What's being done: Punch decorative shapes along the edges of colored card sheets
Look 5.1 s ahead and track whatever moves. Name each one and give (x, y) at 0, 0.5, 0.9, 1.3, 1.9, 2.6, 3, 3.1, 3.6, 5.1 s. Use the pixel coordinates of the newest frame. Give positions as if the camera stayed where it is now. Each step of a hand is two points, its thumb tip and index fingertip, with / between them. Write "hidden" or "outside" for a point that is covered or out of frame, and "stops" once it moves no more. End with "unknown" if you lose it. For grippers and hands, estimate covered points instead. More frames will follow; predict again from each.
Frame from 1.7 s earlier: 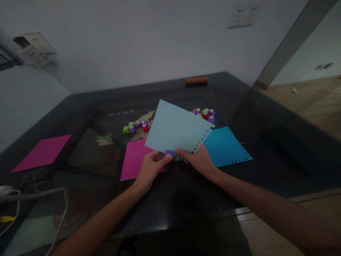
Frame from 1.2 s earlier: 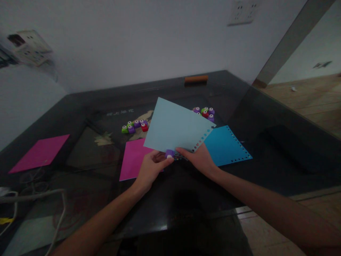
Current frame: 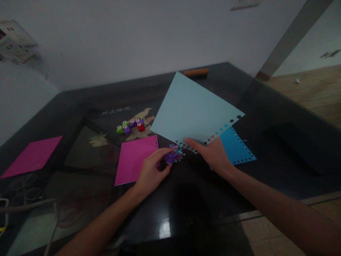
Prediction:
light blue punched card sheet: (195, 113) (184, 123) (186, 122) (188, 119) (193, 115) (193, 115) (192, 115) (191, 116) (191, 115) (259, 102)
purple craft punch: (169, 158) (170, 158) (169, 157) (166, 155) (173, 167) (179, 177) (178, 177) (179, 179) (179, 181) (190, 115)
left hand: (170, 163)/(175, 150) (168, 161)/(176, 151) (167, 160)/(173, 148) (167, 160)/(169, 149) (172, 171)/(178, 160) (176, 181)/(184, 171) (174, 180)/(182, 171) (175, 181)/(183, 173) (175, 183)/(184, 174) (192, 117)/(193, 116)
right hand: (185, 138)/(186, 127) (182, 141)/(179, 132) (183, 140)/(182, 130) (185, 138)/(184, 128) (188, 134)/(187, 132) (187, 135)/(187, 134) (188, 135)/(187, 133) (188, 136)/(187, 132) (187, 136)/(187, 132) (249, 120)/(247, 119)

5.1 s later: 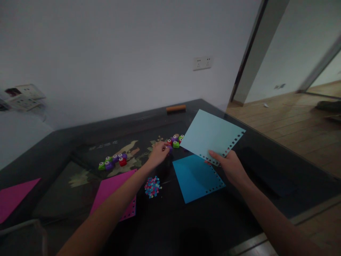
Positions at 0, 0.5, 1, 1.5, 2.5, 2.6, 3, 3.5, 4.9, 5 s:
light blue punched card sheet: (212, 136) (213, 136) (214, 136) (199, 146) (191, 159) (192, 160) (197, 166) (197, 172) (196, 175) (196, 175)
left hand: (169, 148)/(171, 147) (172, 151)/(173, 150) (170, 151)/(172, 146) (171, 152)/(176, 155) (177, 176)/(177, 186) (175, 176)/(174, 189) (179, 199)/(183, 197) (176, 194)/(181, 185) (175, 196)/(184, 188) (175, 197)/(184, 188)
right hand: (208, 151)/(209, 149) (208, 151)/(209, 148) (210, 150)/(210, 147) (201, 159)/(201, 155) (204, 154)/(204, 152) (204, 154)/(205, 152) (206, 157)/(208, 154) (205, 161)/(206, 159) (209, 161)/(209, 158) (209, 161)/(209, 159)

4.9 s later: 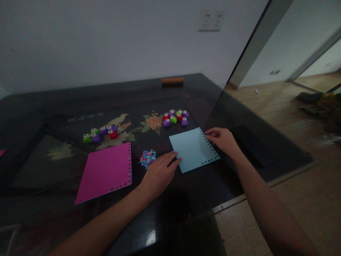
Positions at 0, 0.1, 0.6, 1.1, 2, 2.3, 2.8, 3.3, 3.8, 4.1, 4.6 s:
left hand: (172, 167)/(181, 160) (172, 168)/(181, 160) (171, 167)/(182, 160) (171, 167)/(181, 159) (84, 149)/(91, 144) (89, 151)/(96, 146) (104, 161)/(101, 146) (109, 166)/(105, 148) (109, 166)/(104, 148) (108, 165)/(102, 149) (95, 155)/(93, 149)
right hand: (206, 137)/(206, 134) (206, 137)/(206, 135) (206, 138)/(206, 137) (207, 138)/(206, 137) (193, 134)/(193, 131) (145, 145)/(141, 142) (122, 155)/(126, 143) (123, 157)/(125, 145) (126, 144)/(123, 145) (123, 145)/(124, 146) (123, 145)/(124, 145)

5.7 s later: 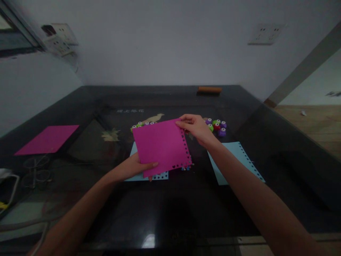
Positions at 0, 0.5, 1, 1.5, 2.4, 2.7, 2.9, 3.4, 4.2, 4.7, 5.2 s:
magenta punched card sheet: (162, 147) (166, 150) (175, 162) (177, 163) (178, 165) (177, 160) (169, 144) (161, 128) (162, 135) (167, 137) (169, 142)
purple craft punch: (153, 125) (153, 125) (153, 125) (155, 123) (160, 119) (170, 123) (176, 129) (196, 150) (193, 155) stops
left hand: (158, 164)/(160, 154) (162, 167)/(162, 165) (169, 180)/(174, 176) (168, 184)/(175, 178) (169, 186)/(175, 175) (170, 179)/(173, 177) (169, 164)/(169, 173) (175, 149)/(176, 152) (175, 159)/(176, 167) (177, 161)/(179, 167) (176, 163)/(177, 170)
right hand: (175, 123)/(177, 125) (184, 118)/(185, 122) (167, 121)/(166, 122) (152, 125)/(152, 125) (160, 121)/(159, 119) (169, 126)/(168, 121) (183, 138)/(182, 130) (195, 155)/(192, 145) (191, 159)/(189, 151) (189, 162)/(189, 154) (188, 163)/(189, 157)

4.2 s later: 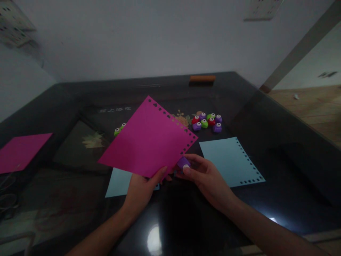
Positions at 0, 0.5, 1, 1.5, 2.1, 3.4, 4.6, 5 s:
magenta punched card sheet: (149, 139) (155, 142) (158, 146) (157, 146) stops
left hand: (165, 168)/(167, 176) (167, 170)/(169, 177) (166, 171)/(168, 179) (169, 172)/(170, 179) (168, 172)/(170, 179) (168, 173)/(168, 182) stops
right hand: (182, 170)/(180, 157) (180, 173)/(180, 161) (179, 174)/(180, 164) (180, 171)/(181, 159) stops

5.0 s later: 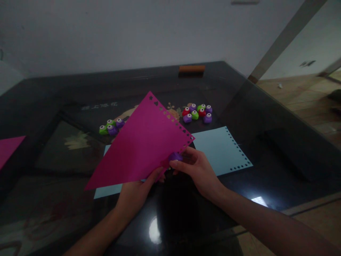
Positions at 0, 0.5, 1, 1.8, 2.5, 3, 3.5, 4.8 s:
magenta punched card sheet: (143, 142) (144, 142) (141, 143) (137, 142) (116, 134) (118, 133) (120, 132) (131, 129)
purple craft punch: (175, 158) (175, 158) (175, 158) (172, 157) (176, 153) (177, 152) (173, 163) (182, 149)
left hand: (159, 167)/(160, 177) (159, 167)/(160, 176) (160, 169)/(162, 176) (157, 167)/(159, 178) (149, 157)/(155, 169) (150, 157)/(154, 170) (150, 158)/(155, 168) (148, 154)/(150, 166)
right hand: (169, 163)/(170, 153) (169, 163)/(170, 153) (170, 163)/(169, 152) (168, 163)/(169, 153) (180, 145)/(168, 150) (179, 144)/(169, 149) (171, 165)/(162, 158) (177, 158)/(174, 142)

